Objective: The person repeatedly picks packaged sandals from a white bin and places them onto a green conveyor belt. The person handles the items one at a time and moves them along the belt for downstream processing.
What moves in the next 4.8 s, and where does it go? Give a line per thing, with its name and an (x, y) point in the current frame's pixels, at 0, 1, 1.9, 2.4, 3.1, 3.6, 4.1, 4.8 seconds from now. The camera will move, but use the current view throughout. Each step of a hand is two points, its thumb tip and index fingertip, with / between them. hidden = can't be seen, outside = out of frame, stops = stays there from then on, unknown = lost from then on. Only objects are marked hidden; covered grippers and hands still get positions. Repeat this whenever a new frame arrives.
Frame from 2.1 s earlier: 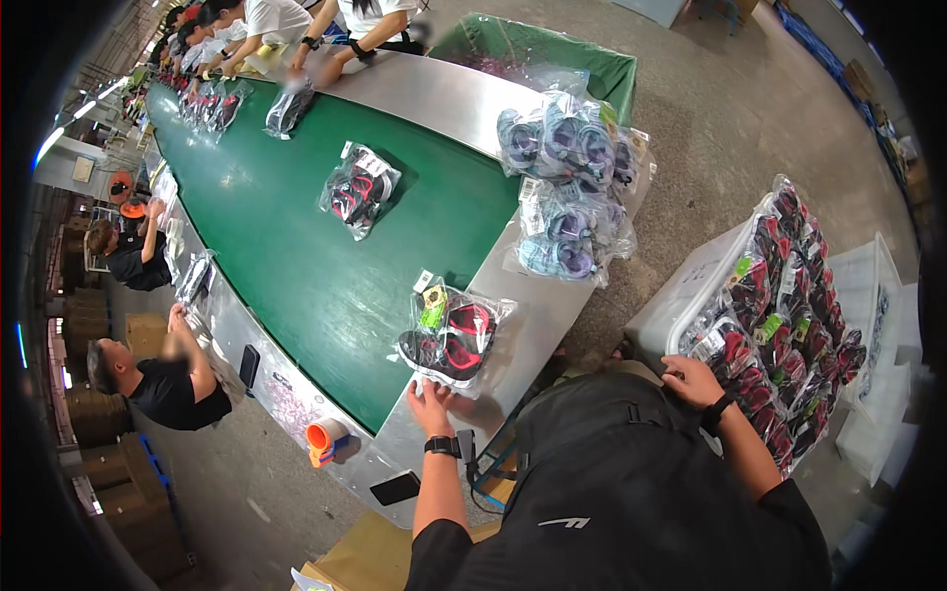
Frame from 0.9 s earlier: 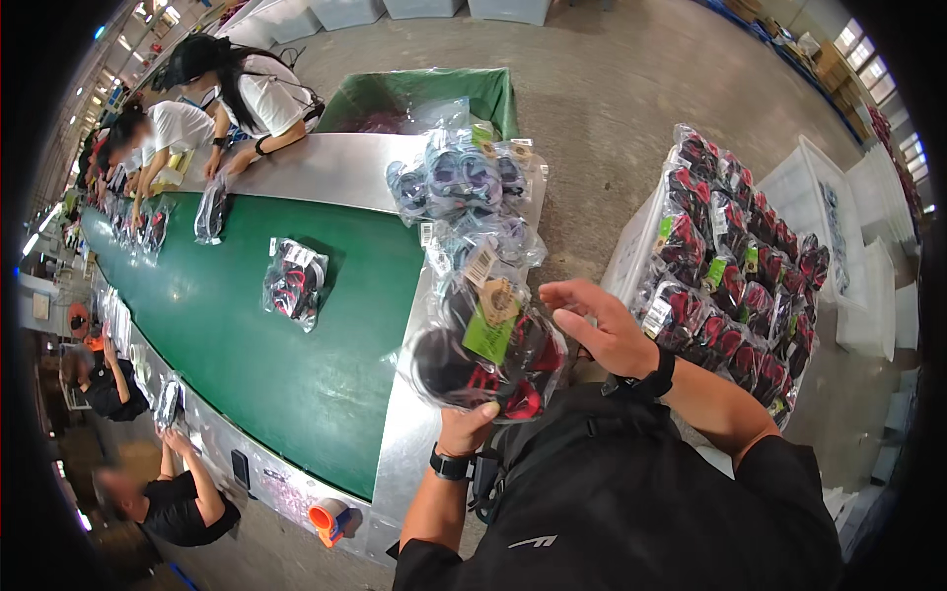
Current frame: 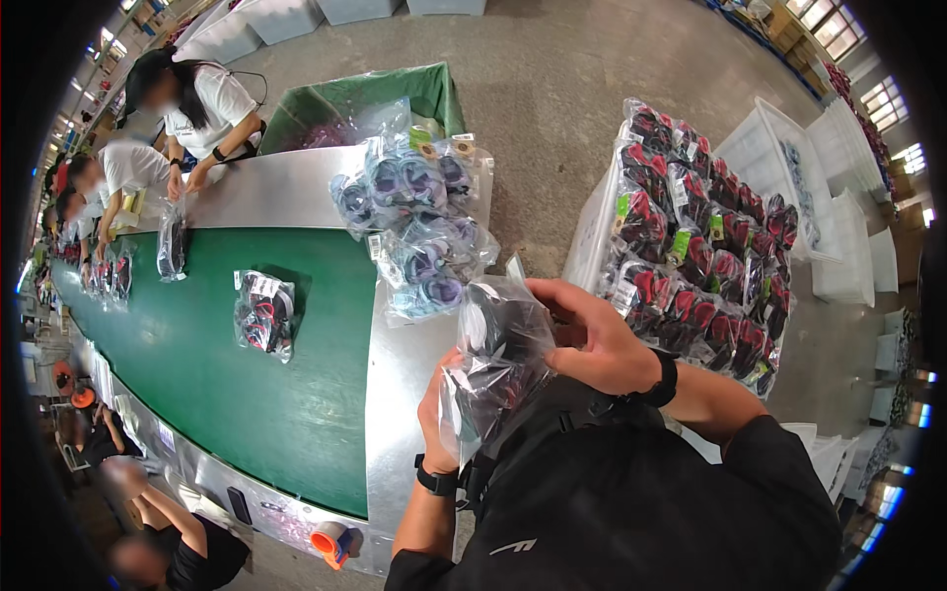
bagged black and red sandals: (496, 359) (655, 277) (763, 205) stops
bagged black and red sandals: (265, 315) (265, 315) (265, 315) (265, 315) (265, 315) (311, 315) (332, 303) (399, 318)
left hand: (515, 417)/(460, 349) (600, 277)/(624, 277) (489, 386)/(468, 386) (497, 382)/(486, 380) (359, 362)/(349, 362) (310, 336)/(307, 347) (330, 322)/(332, 323) (367, 372)/(378, 344)
right hand: (548, 356)/(518, 288) (658, 328)/(663, 274) (749, 231)/(755, 217) (718, 273)/(720, 257) (640, 344)/(639, 332) (635, 372)/(638, 361) (639, 371)/(641, 360) (594, 318)/(590, 300)

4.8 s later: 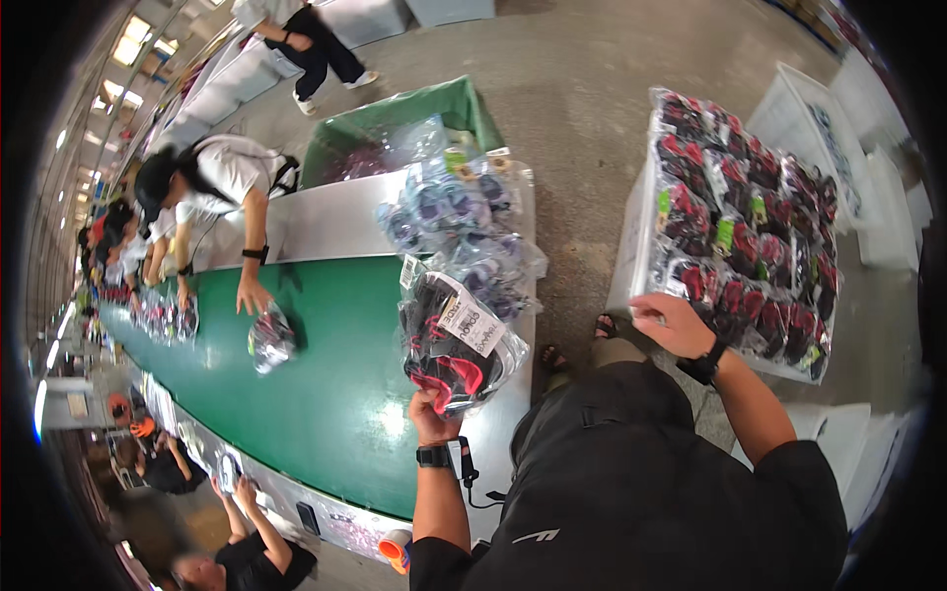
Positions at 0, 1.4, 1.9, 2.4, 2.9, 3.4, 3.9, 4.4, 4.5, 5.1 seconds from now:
bagged black and red sandals: (456, 340) (751, 160) (766, 162) stops
bagged black and red sandals: (271, 338) (271, 338) (271, 338) (271, 338) (395, 446) (413, 448) (412, 418) (470, 383) (482, 373) (590, 304)
left hand: (429, 392)/(438, 365) (594, 302)/(582, 295) (539, 387)/(531, 384) (498, 392)/(486, 389) (388, 464)/(357, 466) (409, 463)/(384, 448) (394, 443)/(397, 426) (431, 406)/(449, 390) (438, 393)/(459, 376) (552, 307)/(572, 303)
right hand: (643, 324)/(638, 306) (774, 185)/(779, 159) (721, 254)/(719, 240) (688, 318)/(683, 304) (660, 335)/(655, 322) (635, 336)/(630, 320) (602, 342)/(595, 326) (575, 352)/(561, 329) (580, 354)/(565, 330) (601, 354)/(583, 305)

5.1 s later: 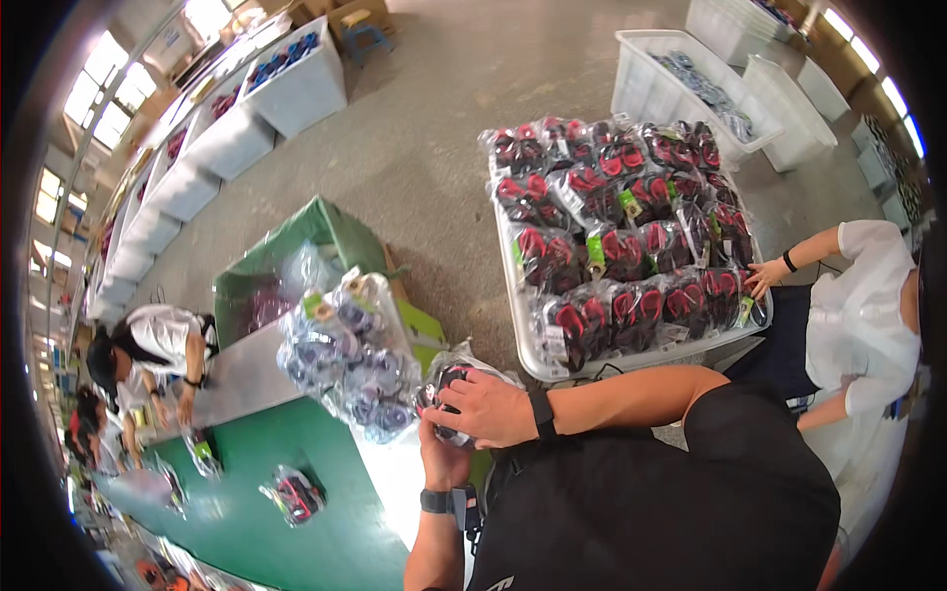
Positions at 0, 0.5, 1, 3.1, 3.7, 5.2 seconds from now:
bagged black and red sandals: (459, 396) (531, 216) (578, 143) stops
bagged black and red sandals: (294, 495) (294, 495) (294, 495) (363, 467) (452, 413) (483, 354)
left hand: (426, 411)/(445, 400) (452, 391)/(445, 384) (450, 458)/(441, 453) (357, 495)/(345, 478) (436, 458)/(385, 411) (509, 386)/(445, 337)
right hand: (477, 441)/(435, 412) (557, 237)/(553, 206) (573, 202)/(575, 186) (456, 423)/(442, 404) (449, 385)/(430, 343) (512, 307)/(497, 301)

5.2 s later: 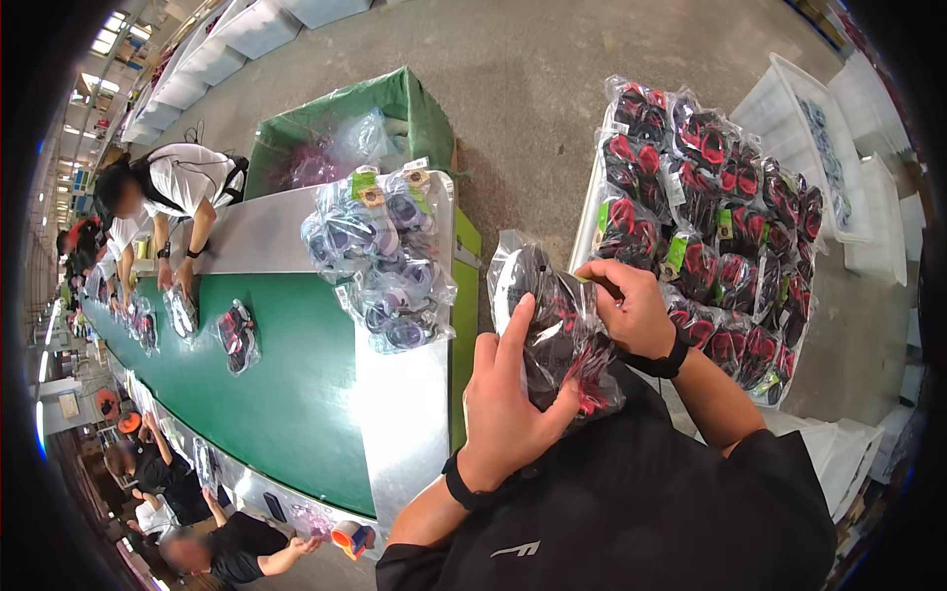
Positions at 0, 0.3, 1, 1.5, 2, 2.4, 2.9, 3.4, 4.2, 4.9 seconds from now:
bagged black and red sandals: (552, 334) (554, 348) (630, 151) (674, 110) (685, 120) (677, 122) (668, 119) stops
left hand: (565, 381)/(522, 301) (508, 363)/(483, 308) (494, 359)/(483, 341) (467, 419)/(452, 407) (458, 425)/(447, 411) (466, 455)/(454, 445) (450, 450)/(441, 440) (462, 472)/(451, 463) (466, 432)/(455, 426) (420, 414)/(412, 408)
right hand: (597, 290)/(584, 275) (561, 308)/(566, 273) (630, 160)/(629, 134) (642, 130)/(647, 109) (629, 136)/(635, 108) (628, 134)/(633, 107) (617, 144)/(615, 133) (598, 128)/(599, 122) (613, 176)/(610, 159) (603, 309)/(598, 294)

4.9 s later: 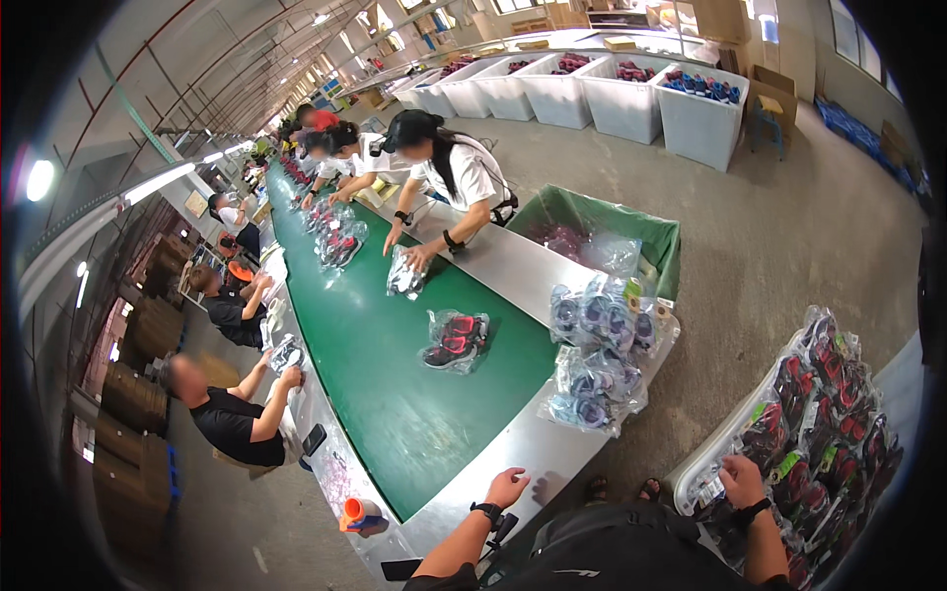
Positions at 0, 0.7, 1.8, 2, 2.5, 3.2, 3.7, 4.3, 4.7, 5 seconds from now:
bagged black and red sandals: (456, 340) (456, 340) (487, 366) (492, 374) (512, 368) (495, 379) (601, 425) (703, 458) (757, 434) (763, 433)
left hand: (528, 478)/(522, 470) (499, 417)/(493, 411) (506, 379)/(497, 383) (488, 385)/(475, 386) (513, 378)/(482, 378) (471, 381)/(481, 392) (557, 409)/(565, 417) (665, 433)/(667, 437) (688, 455)/(697, 424) (695, 458)/(694, 419)
right hand: (724, 475)/(727, 462) (690, 519)/(697, 512) (699, 535)/(701, 527) (696, 534)/(696, 531) (689, 541)/(694, 538) (676, 533)/(682, 527) (658, 467)/(652, 458) (710, 467)/(695, 469) (736, 482)/(762, 442) (742, 479)/(764, 441)

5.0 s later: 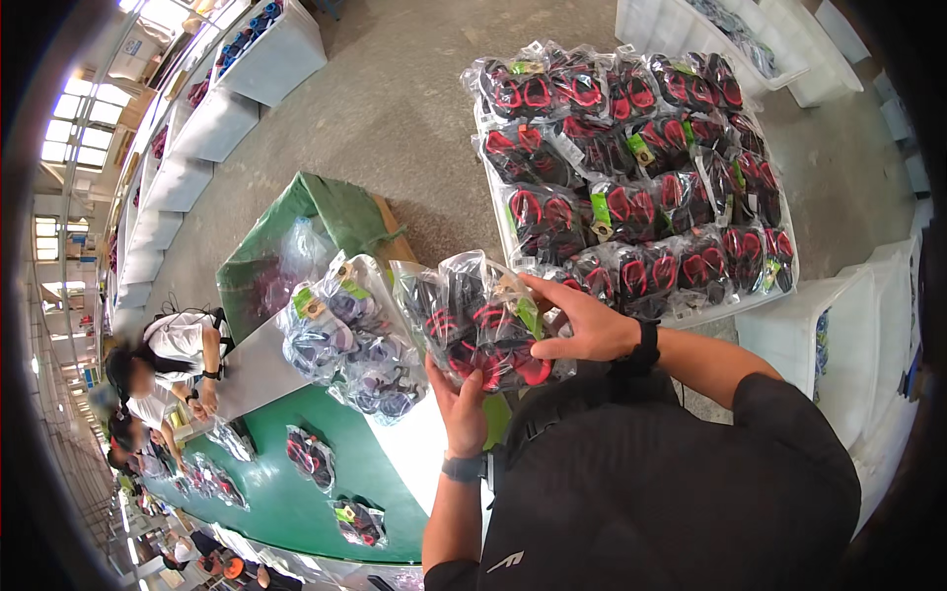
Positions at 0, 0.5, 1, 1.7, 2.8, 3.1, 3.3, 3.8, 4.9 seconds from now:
bagged black and red sandals: (479, 325) (500, 316) (504, 314) (534, 288) hidden hidden hidden hidden hidden
bagged black and red sandals: (358, 520) (358, 520) (358, 520) (358, 520) (358, 520) (358, 520) (405, 491) (408, 477) (364, 464)
left hand: (477, 374)/(440, 341) (491, 371)/(438, 340) (490, 375)/(438, 340) (499, 369)/(471, 340) (433, 478)/(428, 480) (398, 516)/(385, 525) (385, 521)/(370, 525) (409, 503)/(407, 502) (361, 511)/(359, 486)
right hand: (536, 350)/(523, 277) (568, 300)/(538, 280) (581, 291)/(544, 272) (562, 270)/(546, 254) (566, 220)/(562, 200) (532, 258)/(526, 242) (518, 264)/(508, 251) (463, 318)/(453, 306) (353, 479)/(345, 451)

